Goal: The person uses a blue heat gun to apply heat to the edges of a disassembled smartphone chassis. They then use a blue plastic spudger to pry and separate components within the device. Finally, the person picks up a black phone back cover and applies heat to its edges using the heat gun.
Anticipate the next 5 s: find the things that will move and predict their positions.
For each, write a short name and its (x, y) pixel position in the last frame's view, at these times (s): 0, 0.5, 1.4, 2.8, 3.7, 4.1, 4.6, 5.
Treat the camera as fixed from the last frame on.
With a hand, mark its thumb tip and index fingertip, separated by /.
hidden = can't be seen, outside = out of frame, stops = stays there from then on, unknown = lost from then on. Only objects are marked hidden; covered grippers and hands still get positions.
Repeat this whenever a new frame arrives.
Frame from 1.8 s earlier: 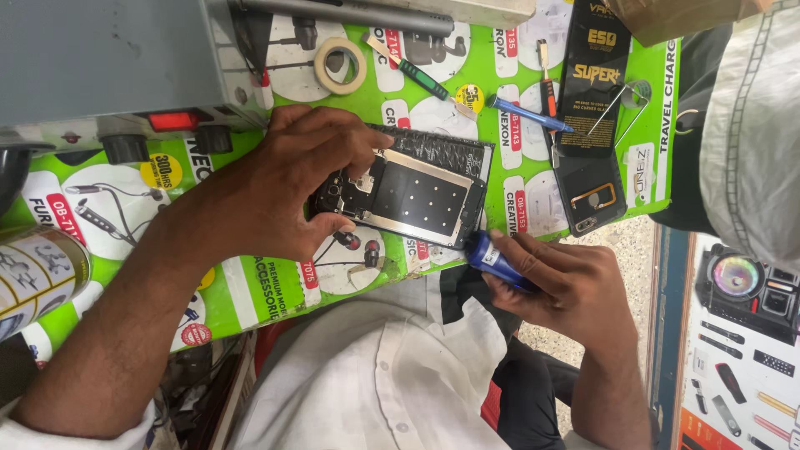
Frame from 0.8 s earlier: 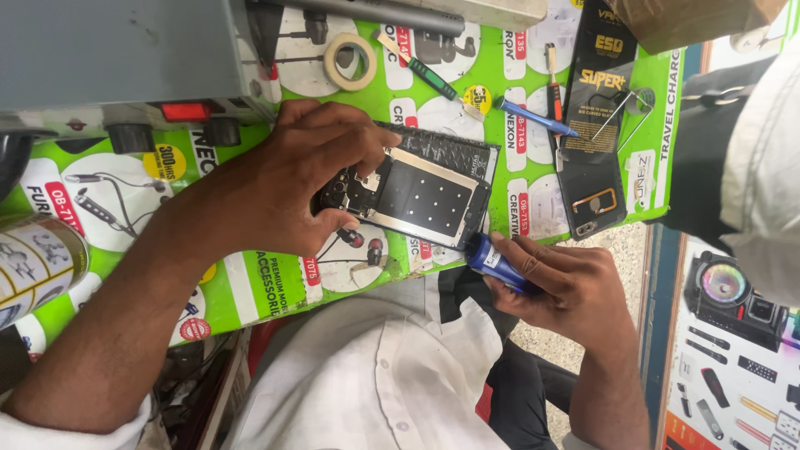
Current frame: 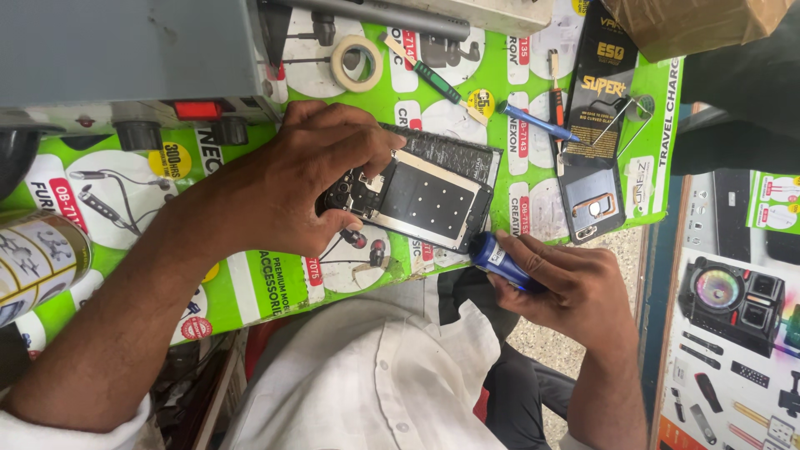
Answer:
blue handheld rotary tool: (504, 262) (507, 259) (509, 263) (517, 273) (573, 343) (524, 248) (525, 252) (526, 256)
disassembled smartphone chassis: (408, 196) (411, 194) (417, 192) (425, 206) (514, 266) (427, 197) stops
left hand: (351, 222)/(382, 169) (352, 226)/(387, 167) (356, 225)/(376, 175) (365, 235)/(411, 168) (452, 277)/(510, 228) (366, 230)/(403, 167) stops
right hand: (495, 281)/(503, 238) (494, 280)/(506, 234) (499, 284)/(510, 236) (509, 304)/(521, 249) (562, 369)/(583, 321) (511, 270)/(524, 222) (516, 274)/(523, 227) (516, 278)/(521, 231)

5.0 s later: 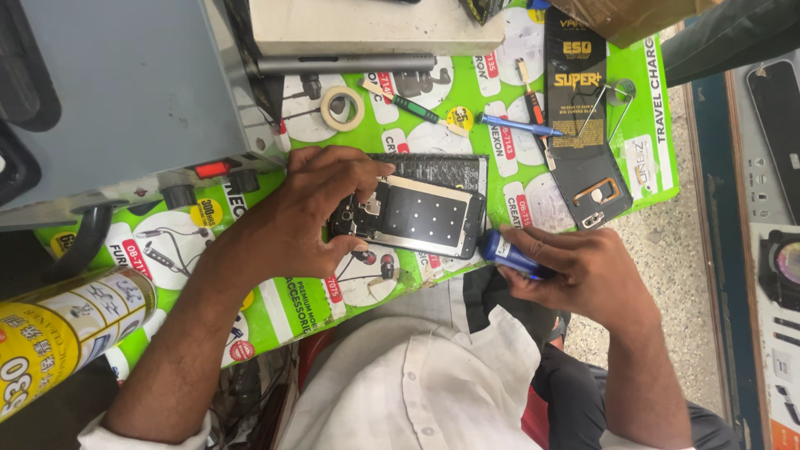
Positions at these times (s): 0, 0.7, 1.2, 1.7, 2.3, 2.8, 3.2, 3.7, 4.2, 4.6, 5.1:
blue handheld rotary tool: (515, 255) (523, 239) (523, 227) (520, 232) (521, 234) (520, 224) (522, 221) (541, 211) (540, 214) (553, 229) (506, 245)
disassembled smartphone chassis: (408, 214) (410, 210) (411, 211) (411, 209) (412, 210) (412, 211) (411, 211) (418, 205) (426, 187) (420, 188) (414, 192)
flat black printed battery pack: (421, 172) (421, 172) (421, 172) (421, 172) (421, 172) (421, 172) (421, 172) (430, 172) (426, 177) (420, 190) (416, 191)
left hand: (361, 252)/(372, 196) (360, 248)/(393, 171) (358, 246)/(394, 170) (359, 247)/(395, 169) (361, 249)/(396, 170) (359, 247)/(396, 171) (358, 248)/(394, 170) (361, 236)/(381, 190) (372, 183)/(358, 170) (394, 244)/(366, 139) (388, 230)/(353, 127)
right hand: (511, 278)/(506, 233) (517, 262)/(515, 218) (521, 246)/(520, 203) (515, 255)/(512, 210) (515, 254)/(511, 212) (515, 245)/(514, 201) (515, 243)/(515, 195) (532, 224)/(542, 181) (530, 227)/(541, 188) (508, 228)/(540, 193) (473, 255)/(504, 223)

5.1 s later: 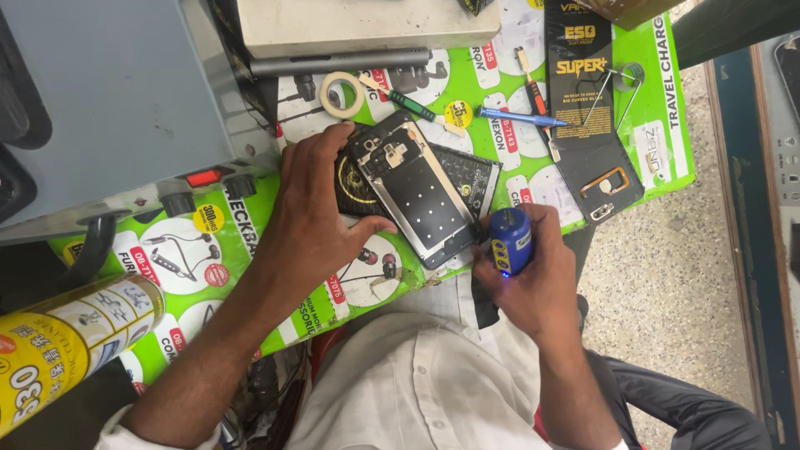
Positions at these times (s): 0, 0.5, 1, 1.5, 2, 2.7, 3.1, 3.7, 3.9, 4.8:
blue handheld rotary tool: (510, 241) (479, 258) (513, 295) (467, 316) (464, 295) (482, 289) (482, 289) (486, 285) (481, 290) (455, 287)
disassembled smartphone chassis: (414, 190) (428, 181) (423, 178) (426, 184) (425, 185) (425, 184) (425, 185) (431, 186) (435, 184) (438, 181)
flat black printed battery pack: (419, 189) (426, 194) (437, 192) (445, 186) (446, 186) (446, 186) (445, 186) (443, 196) (446, 199) (444, 209)
left hand: (390, 228)/(349, 127) (401, 224)/(362, 155) (410, 273)/(411, 170) (421, 274)/(420, 186) (423, 281)/(421, 192) (420, 280)/(421, 194) (422, 280)/(421, 196) (411, 278)/(427, 204) (403, 267)/(429, 210) (400, 265)/(418, 222)
right hand: (477, 252)/(508, 219) (442, 267)/(483, 239) (524, 281)/(496, 237) (457, 306)/(474, 284) (449, 304)/(472, 272) (466, 295)/(490, 268) (466, 299)/(487, 269) (472, 294)/(490, 264) (468, 300)/(484, 267) (437, 302)/(457, 264)

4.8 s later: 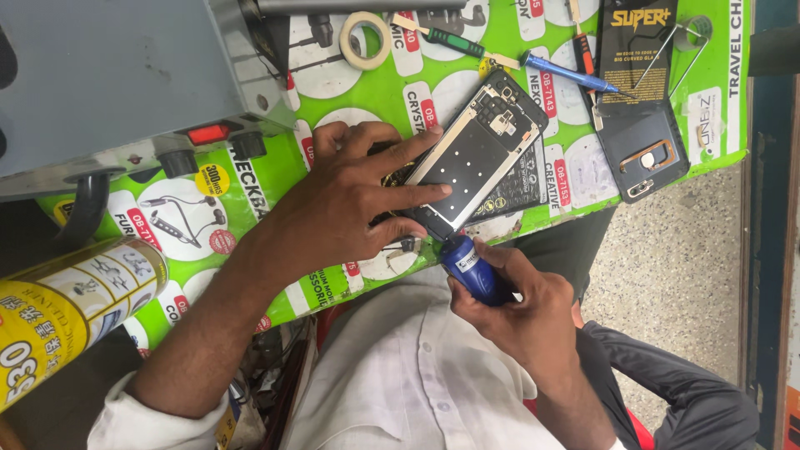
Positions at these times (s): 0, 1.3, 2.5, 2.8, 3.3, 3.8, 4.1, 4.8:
left hand: (421, 244)/(445, 199) (428, 254)/(438, 197) (432, 260)/(433, 201) (430, 259)/(439, 204) (428, 256)/(439, 206) (429, 257)/(437, 205) (428, 257)/(436, 206) (437, 270)/(433, 205)

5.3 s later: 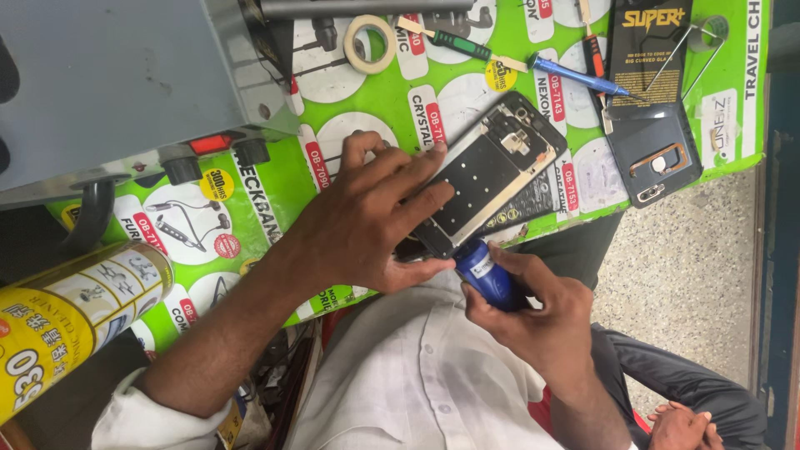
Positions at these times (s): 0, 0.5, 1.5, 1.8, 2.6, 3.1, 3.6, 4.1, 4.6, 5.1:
blue handheld rotary tool: (489, 275) (483, 279) (485, 274) (493, 267) (494, 263) (504, 259) stops
left hand: (443, 273)/(443, 190) (431, 269)/(439, 194) (434, 267)/(429, 196) (433, 268)/(430, 198) (431, 267)/(428, 202) (431, 267)/(429, 202) stops
right hand: (470, 288)/(495, 250) (466, 293)/(489, 253) (468, 292)/(491, 252) (475, 283)/(500, 245) (471, 277)/(500, 239) (481, 269)/(514, 235) stops

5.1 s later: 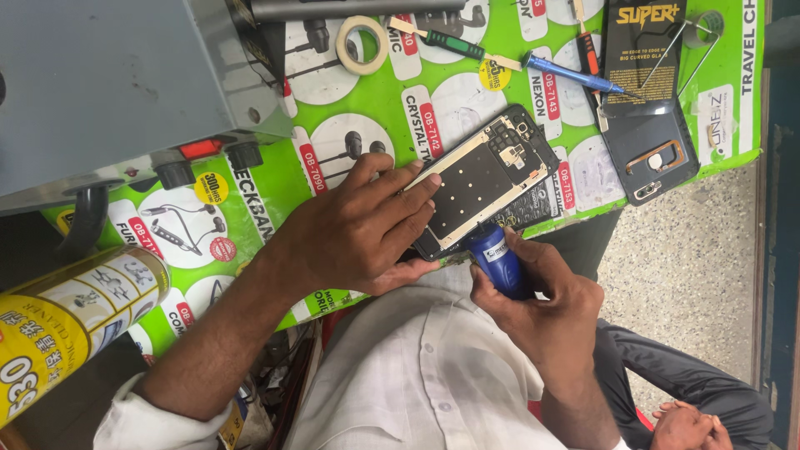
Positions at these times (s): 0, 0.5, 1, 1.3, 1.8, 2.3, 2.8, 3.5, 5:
right hand: (476, 270)/(507, 234) (485, 267)/(518, 232) (481, 270)/(513, 233) (476, 273)/(509, 237) (473, 273)/(507, 238) (473, 277)/(505, 239) (478, 274)/(510, 240) (491, 265)/(526, 231) (480, 275)/(515, 242)

